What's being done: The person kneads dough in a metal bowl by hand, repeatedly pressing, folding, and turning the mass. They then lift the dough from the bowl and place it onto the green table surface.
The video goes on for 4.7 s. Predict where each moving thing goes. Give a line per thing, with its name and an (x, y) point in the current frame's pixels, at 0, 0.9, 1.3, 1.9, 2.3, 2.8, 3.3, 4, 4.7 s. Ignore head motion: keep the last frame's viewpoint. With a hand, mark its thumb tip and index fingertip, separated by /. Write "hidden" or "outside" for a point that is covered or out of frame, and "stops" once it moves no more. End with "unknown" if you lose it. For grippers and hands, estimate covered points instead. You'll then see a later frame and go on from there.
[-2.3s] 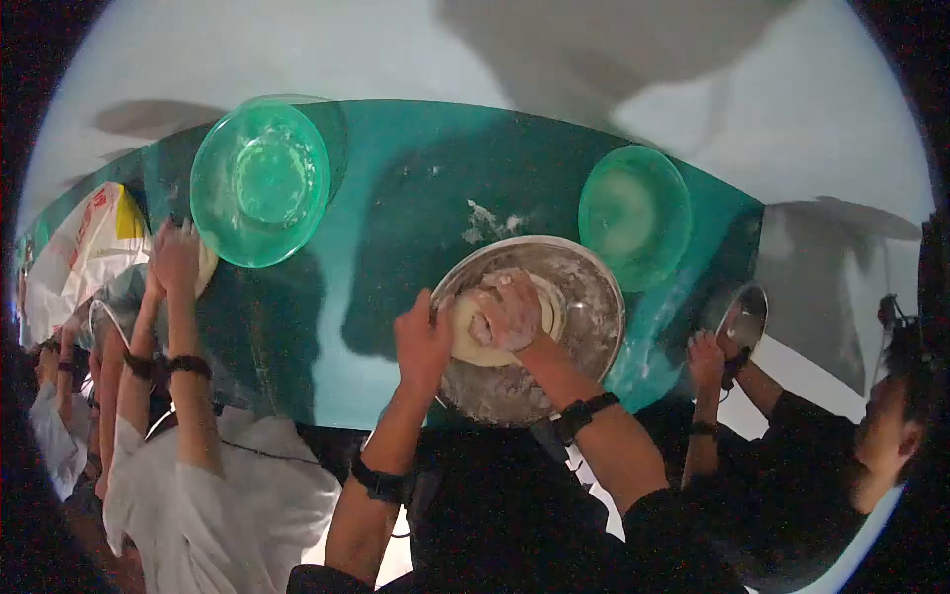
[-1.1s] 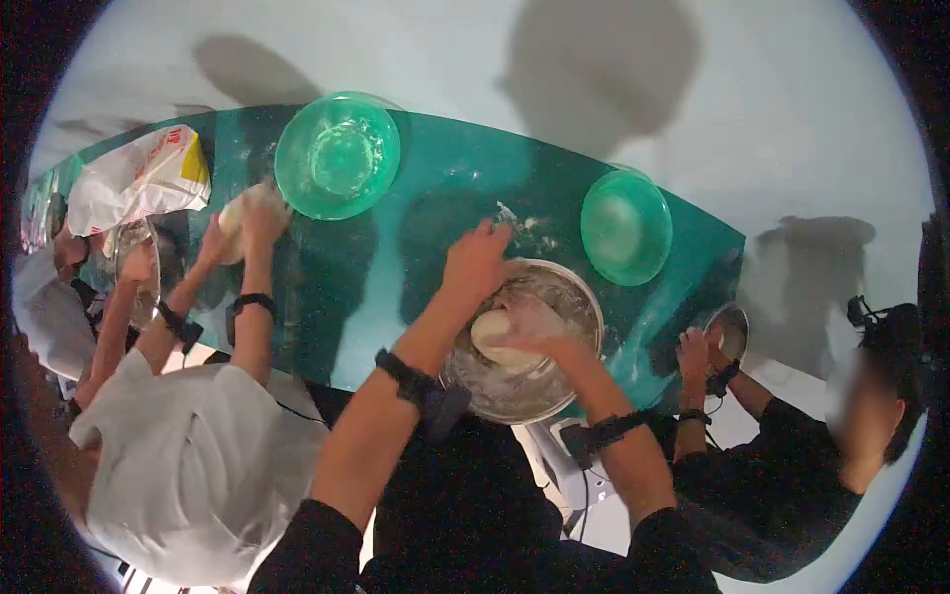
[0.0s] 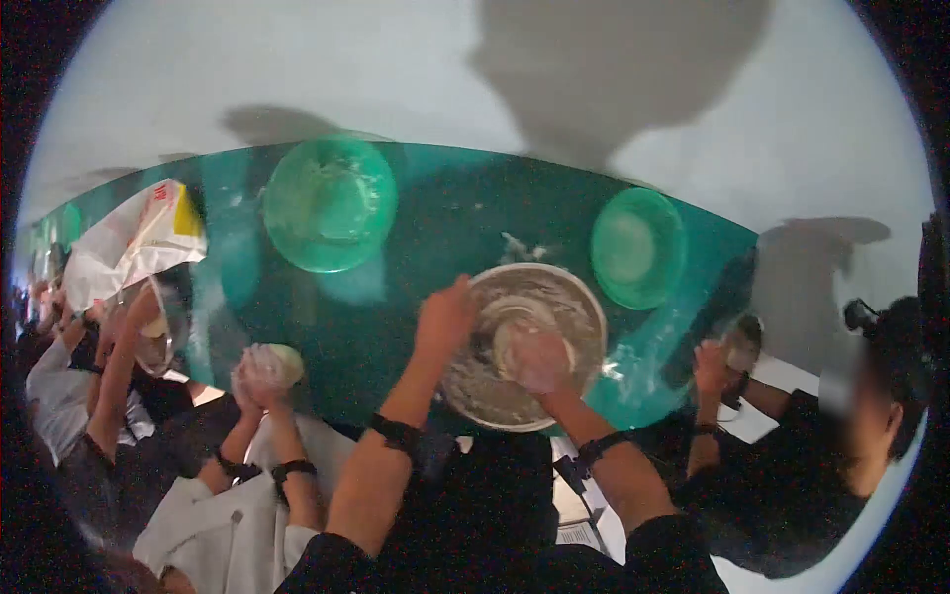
pale dough ball: (522, 350) (526, 354) (530, 363) (525, 334) (522, 341) (508, 335) (490, 317) (502, 320) (506, 342)
metal mixing bowl: (521, 347) (523, 349) (524, 347) (526, 337) (531, 350) (531, 333) stops
left hand: (479, 296)/(470, 280) (475, 302)/(466, 278) (471, 300)/(461, 285) (472, 297)/(462, 289) (473, 304)/(461, 296) (463, 314)/(449, 308) stops
right hand: (514, 346)/(516, 327) (531, 345)/(545, 340) (502, 364)/(512, 341) (502, 341)/(496, 320) (525, 321)/(532, 309) (529, 315)/(537, 313) (484, 304)/(493, 288) (498, 289)/(504, 280) (479, 329)/(494, 318)

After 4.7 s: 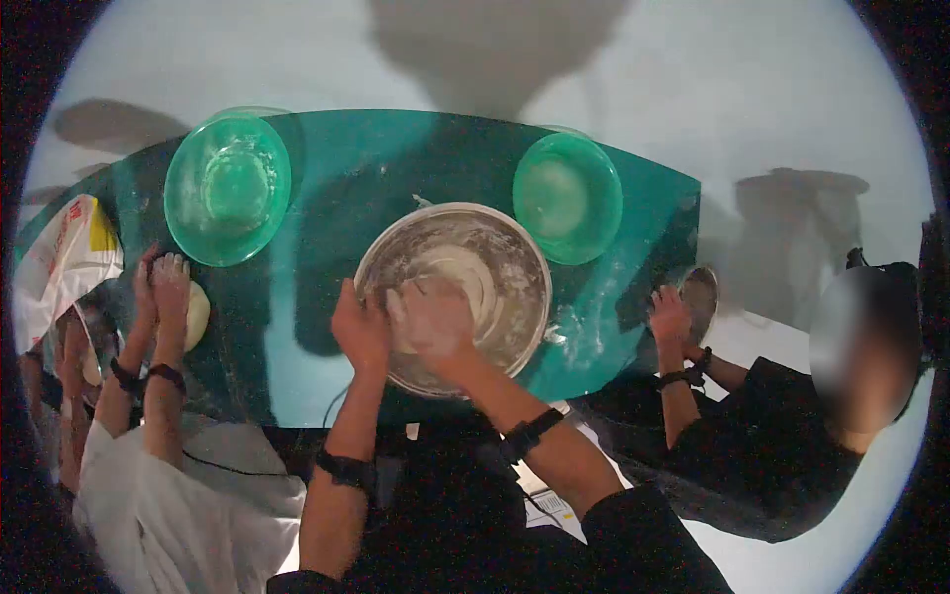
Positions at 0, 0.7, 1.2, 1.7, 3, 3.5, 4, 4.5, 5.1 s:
pale dough ball: (426, 313) (432, 291) (438, 365) (433, 362) (437, 327) (411, 333) (423, 298) (424, 312) (416, 352)
metal mixing bowl: (453, 300) (452, 298) (451, 324) (447, 323) (457, 328) stops
right hand: (392, 302)/(410, 288) (416, 266)/(422, 248) (431, 341)/(451, 329) (420, 351)/(437, 327) (479, 292)/(475, 298) (422, 306)/(422, 298) (444, 253)/(449, 253) (424, 273)/(430, 273) (396, 343)/(405, 332)

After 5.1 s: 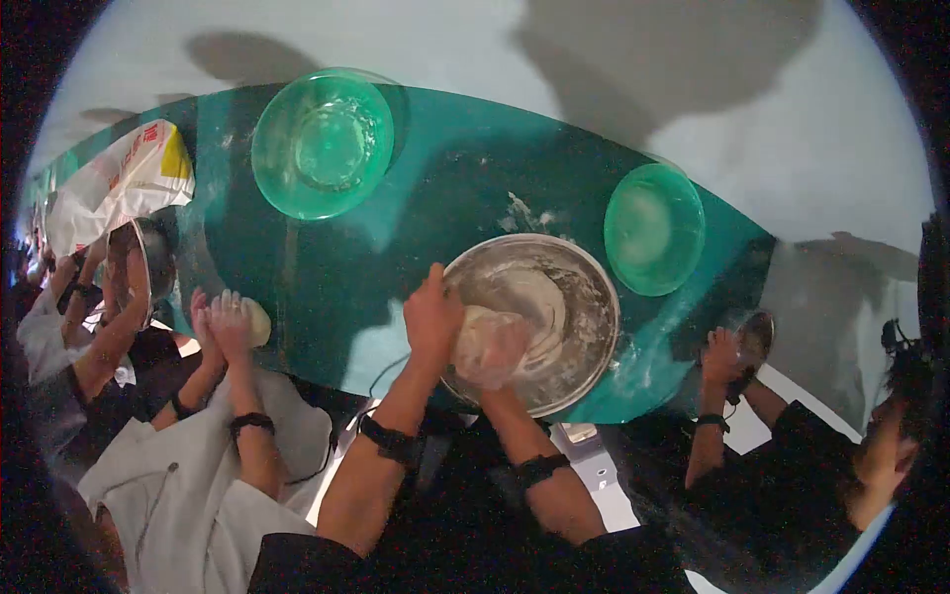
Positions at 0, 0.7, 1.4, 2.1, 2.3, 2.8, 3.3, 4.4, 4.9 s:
pale dough ball: (484, 346) (504, 305) (501, 304) (497, 278) (495, 286) (493, 324) (533, 345) (516, 283) (521, 318)
metal mixing bowl: (525, 325) (529, 320) (530, 322) (530, 309) (532, 314) (530, 321) (530, 318) (506, 287) (507, 289)
left hand: (454, 288)/(441, 278) (461, 282)/(448, 274) (461, 291)/(445, 285) (459, 289)/(447, 286) (459, 291)/(446, 287) (460, 292)/(441, 273) (458, 286)/(438, 268) (558, 270)/(545, 254) (542, 311)/(541, 292)
right hand: (466, 333)/(477, 323) (514, 252)/(523, 247) (529, 308)/(537, 301) (527, 262)/(536, 245) (519, 263)/(525, 249) (505, 287)/(520, 268) (544, 346)/(547, 314) (578, 301)/(584, 307) (573, 303)/(586, 314)

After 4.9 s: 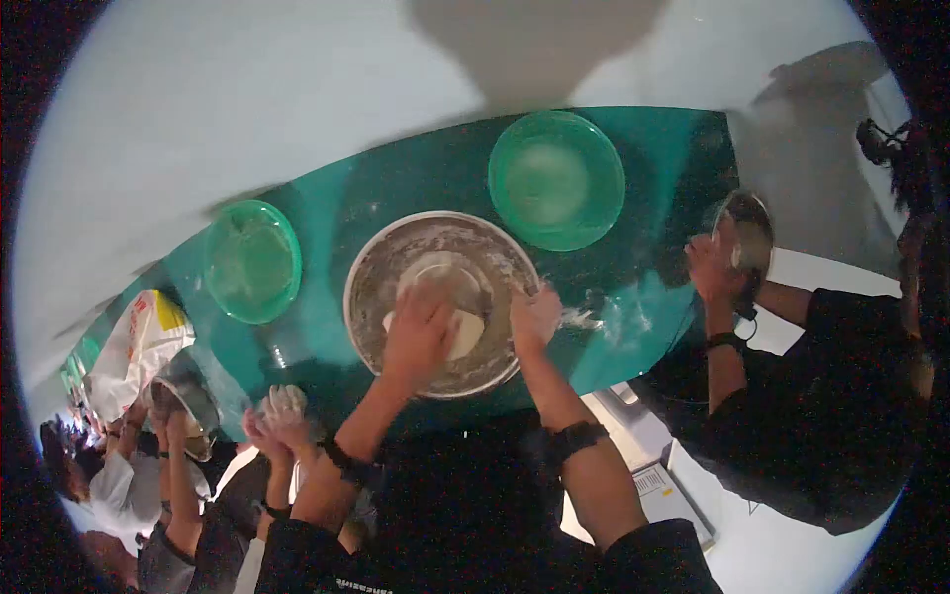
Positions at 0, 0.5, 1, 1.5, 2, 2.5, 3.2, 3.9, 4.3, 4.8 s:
pale dough ball: (439, 333) (438, 335) (449, 302) (442, 323) (448, 317) (458, 317) (452, 308) (454, 331) (464, 304) (463, 312)
left hand: (456, 319)/(450, 302) (473, 341)/(470, 315) (490, 295)/(475, 286) (403, 302)/(384, 280) (444, 316)/(443, 290) (484, 303)/(475, 277) (502, 306)/(487, 291) (491, 335)/(487, 302) (499, 289)/(491, 278) (421, 290)/(416, 279)

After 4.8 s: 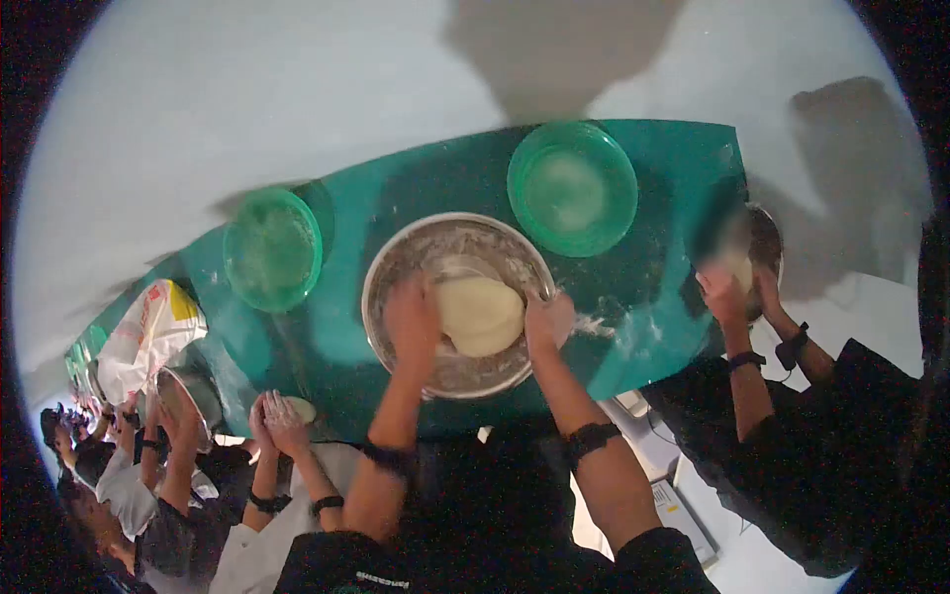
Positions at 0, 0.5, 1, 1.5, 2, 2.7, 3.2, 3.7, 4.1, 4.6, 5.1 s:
pale dough ball: (478, 315) (491, 330) (489, 303) (495, 361) (466, 362) (465, 306) (439, 346) (448, 326) (460, 307) (424, 356) (443, 315)
left hand: (438, 291)/(434, 280) (487, 310)/(480, 290) (508, 280)/(503, 269) (492, 385)/(490, 365) (518, 371)/(508, 348) (485, 271)/(481, 259) (481, 334)/(464, 311) (470, 348)/(479, 316) (487, 292)/(478, 281) (477, 352)/(465, 335) (483, 344)/(491, 325)

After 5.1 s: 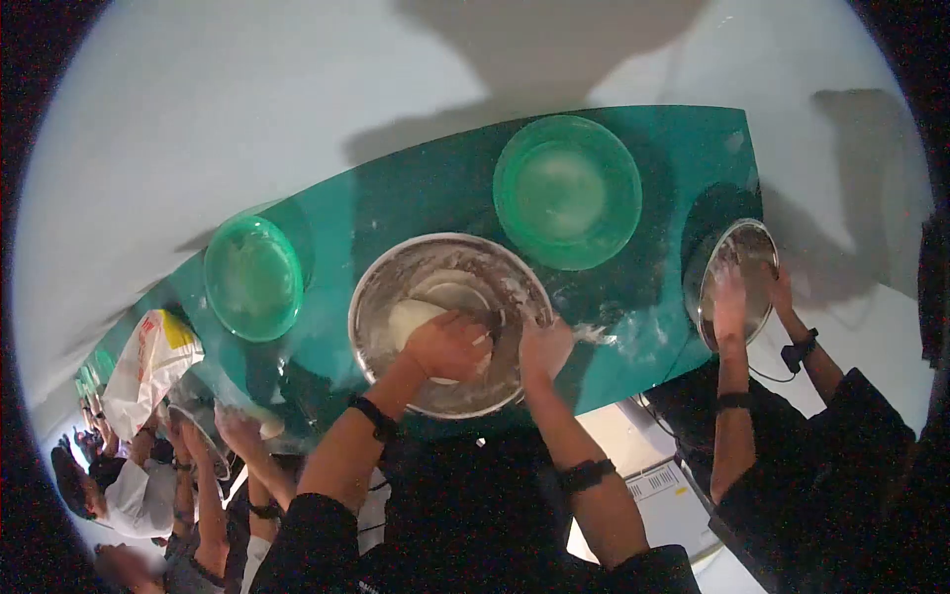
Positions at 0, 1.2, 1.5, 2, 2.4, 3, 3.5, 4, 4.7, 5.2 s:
pale dough ball: (433, 336) (437, 351) (445, 325) (442, 338) (461, 370) (468, 363) (477, 343) (420, 380) (465, 354) (435, 357)
left hand: (478, 365)/(485, 343) (471, 370)/(478, 326) (474, 334)/(481, 303) (482, 346)/(482, 325) (427, 339)/(422, 322) (512, 358)/(506, 341) (509, 332)/(505, 320) (409, 370)/(398, 369) (464, 326)/(433, 307) (439, 340)/(426, 308)
right hand: (524, 310)/(540, 318) (526, 310)/(544, 316) (527, 315)/(544, 314) (521, 314)/(549, 317) (521, 313)/(542, 319) (511, 306)/(532, 301) (514, 302)/(532, 309) (513, 317)/(533, 326) (511, 297)/(530, 296) (510, 305)/(529, 303)

